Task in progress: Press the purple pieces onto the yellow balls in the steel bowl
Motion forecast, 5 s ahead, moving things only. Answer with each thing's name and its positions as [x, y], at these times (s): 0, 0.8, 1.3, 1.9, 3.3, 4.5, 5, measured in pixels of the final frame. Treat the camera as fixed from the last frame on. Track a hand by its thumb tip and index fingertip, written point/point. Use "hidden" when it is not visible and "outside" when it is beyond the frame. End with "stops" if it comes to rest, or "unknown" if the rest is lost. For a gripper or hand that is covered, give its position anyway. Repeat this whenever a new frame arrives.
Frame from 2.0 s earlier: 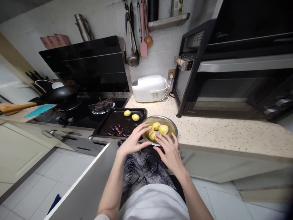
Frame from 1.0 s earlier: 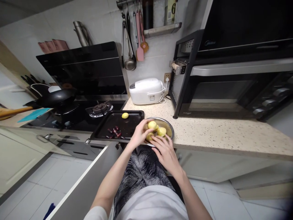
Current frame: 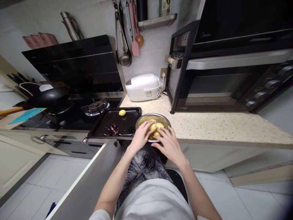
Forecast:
yellow dough ball: [153, 127] [155, 130] [155, 132] [155, 136] stops
left hand: [153, 130]/[157, 123] [155, 132]/[160, 129] [155, 135]/[157, 129] [156, 134]/[158, 131] [147, 139]/[152, 136] [124, 115]/[125, 109] [124, 116]/[125, 112]
right hand: [151, 143]/[151, 138] [160, 130]/[161, 130] [161, 131]/[159, 129] [162, 123]/[160, 122] [152, 125]/[148, 120] [164, 134]/[159, 132] [164, 138]/[159, 137]

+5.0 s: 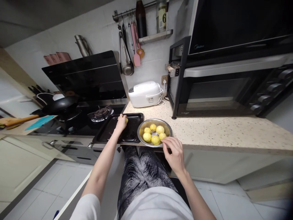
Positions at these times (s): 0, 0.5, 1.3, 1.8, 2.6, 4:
yellow dough ball: [126, 120] [153, 130] [154, 132] stops
left hand: [127, 122]/[128, 118] [155, 132]/[156, 128] [154, 133]/[157, 131] [141, 137]/[143, 132] [102, 143]/[105, 139] [103, 143]/[106, 140]
right hand: [164, 143]/[160, 142] [165, 145]/[161, 144] [164, 145]/[160, 144] [164, 146]/[161, 144] [119, 139]/[114, 134] [116, 138]/[113, 138]

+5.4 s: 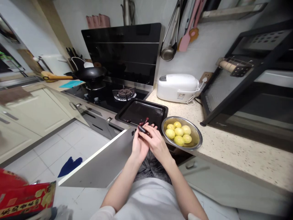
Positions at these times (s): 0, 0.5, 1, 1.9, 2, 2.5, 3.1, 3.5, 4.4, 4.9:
short purple piece: hidden hidden [160, 147] [182, 125] [182, 125] stops
oval purple piece: hidden hidden hidden hidden hidden hidden [165, 146] [165, 148] [187, 132] [190, 134]
bunch of purple pieces: [142, 130] [152, 144] [158, 150] [165, 151] [165, 151] [166, 151] [164, 148] [165, 150] [170, 157] [169, 155]
left hand: [141, 127]/[148, 122] [150, 135]/[156, 134] [156, 138]/[162, 139] [172, 148]/[171, 146] [172, 149]/[171, 147] [173, 149]/[172, 146] [170, 148]/[170, 142] [172, 150]/[171, 141] [170, 154]/[180, 154] [170, 152]/[178, 153]
right hand: [145, 138]/[137, 133] [162, 150]/[154, 141] [165, 146]/[162, 143] [184, 126]/[179, 125] [185, 126]/[179, 126] [186, 126]/[180, 125] [172, 148]/[166, 144] [172, 152]/[165, 148] [191, 134]/[187, 131] [184, 147]/[180, 146]

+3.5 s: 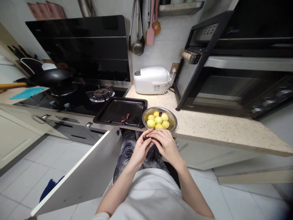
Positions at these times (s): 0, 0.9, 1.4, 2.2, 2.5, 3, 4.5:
oval purple piece: [146, 137] [165, 119] stops
long purple piece: hidden hidden [155, 136] [163, 138] [166, 122] [163, 123] hidden
small purple piece: hidden hidden hidden hidden hidden [146, 137] [160, 123]
bunch of purple pieces: [146, 139] [151, 144] [149, 142] [147, 143] hidden hidden hidden
left hand: [153, 138]/[152, 130] [152, 142]/[159, 139] [151, 140]/[157, 138] [150, 139]/[152, 131] [150, 138]/[154, 136] [146, 140]/[149, 129] [150, 138]/[150, 130]
right hand: [153, 139]/[147, 137] [168, 120]/[165, 118] [162, 131]/[158, 132] [163, 138]/[162, 135] [169, 125]/[167, 122] [166, 125]/[166, 125] [161, 126]/[159, 124]

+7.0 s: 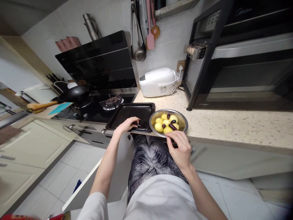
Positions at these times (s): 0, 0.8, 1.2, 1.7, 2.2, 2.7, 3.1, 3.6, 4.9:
purple piece: [137, 124] [154, 136] [164, 127] [166, 116] [163, 118] stops
purple piece: hidden hidden hidden hidden hidden [154, 137] [157, 138] [166, 117] [160, 121]
left hand: [138, 126]/[138, 125] [152, 136]/[153, 134] [153, 137]/[154, 137] [152, 139]/[154, 138] [154, 140]/[155, 139] [157, 143]/[158, 143] [159, 144]/[161, 144] [157, 142]/[157, 137] [158, 142]/[155, 138]
right hand: [169, 137]/[164, 136] [159, 140]/[154, 133] [168, 130]/[164, 128] [164, 117]/[162, 117] [166, 116]/[165, 118] [158, 136]/[151, 127] [160, 137]/[154, 134] [166, 118]/[164, 118] [158, 144]/[153, 141]

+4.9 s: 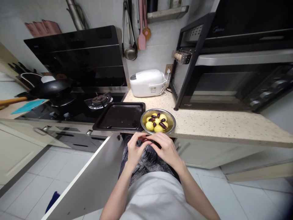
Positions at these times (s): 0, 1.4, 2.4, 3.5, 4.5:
purple piece: [146, 138] [161, 117] stops
purple piece: hidden hidden [106, 127] [131, 123] [160, 123]
left hand: [150, 140]/[147, 136] [145, 137]/[148, 135] [107, 127]/[109, 124] [132, 123]/[133, 122] [149, 139]/[153, 140]
right hand: [150, 142]/[145, 139] [164, 116]/[162, 117] [165, 119]/[162, 117] [161, 127]/[157, 127] [161, 123]/[158, 121]

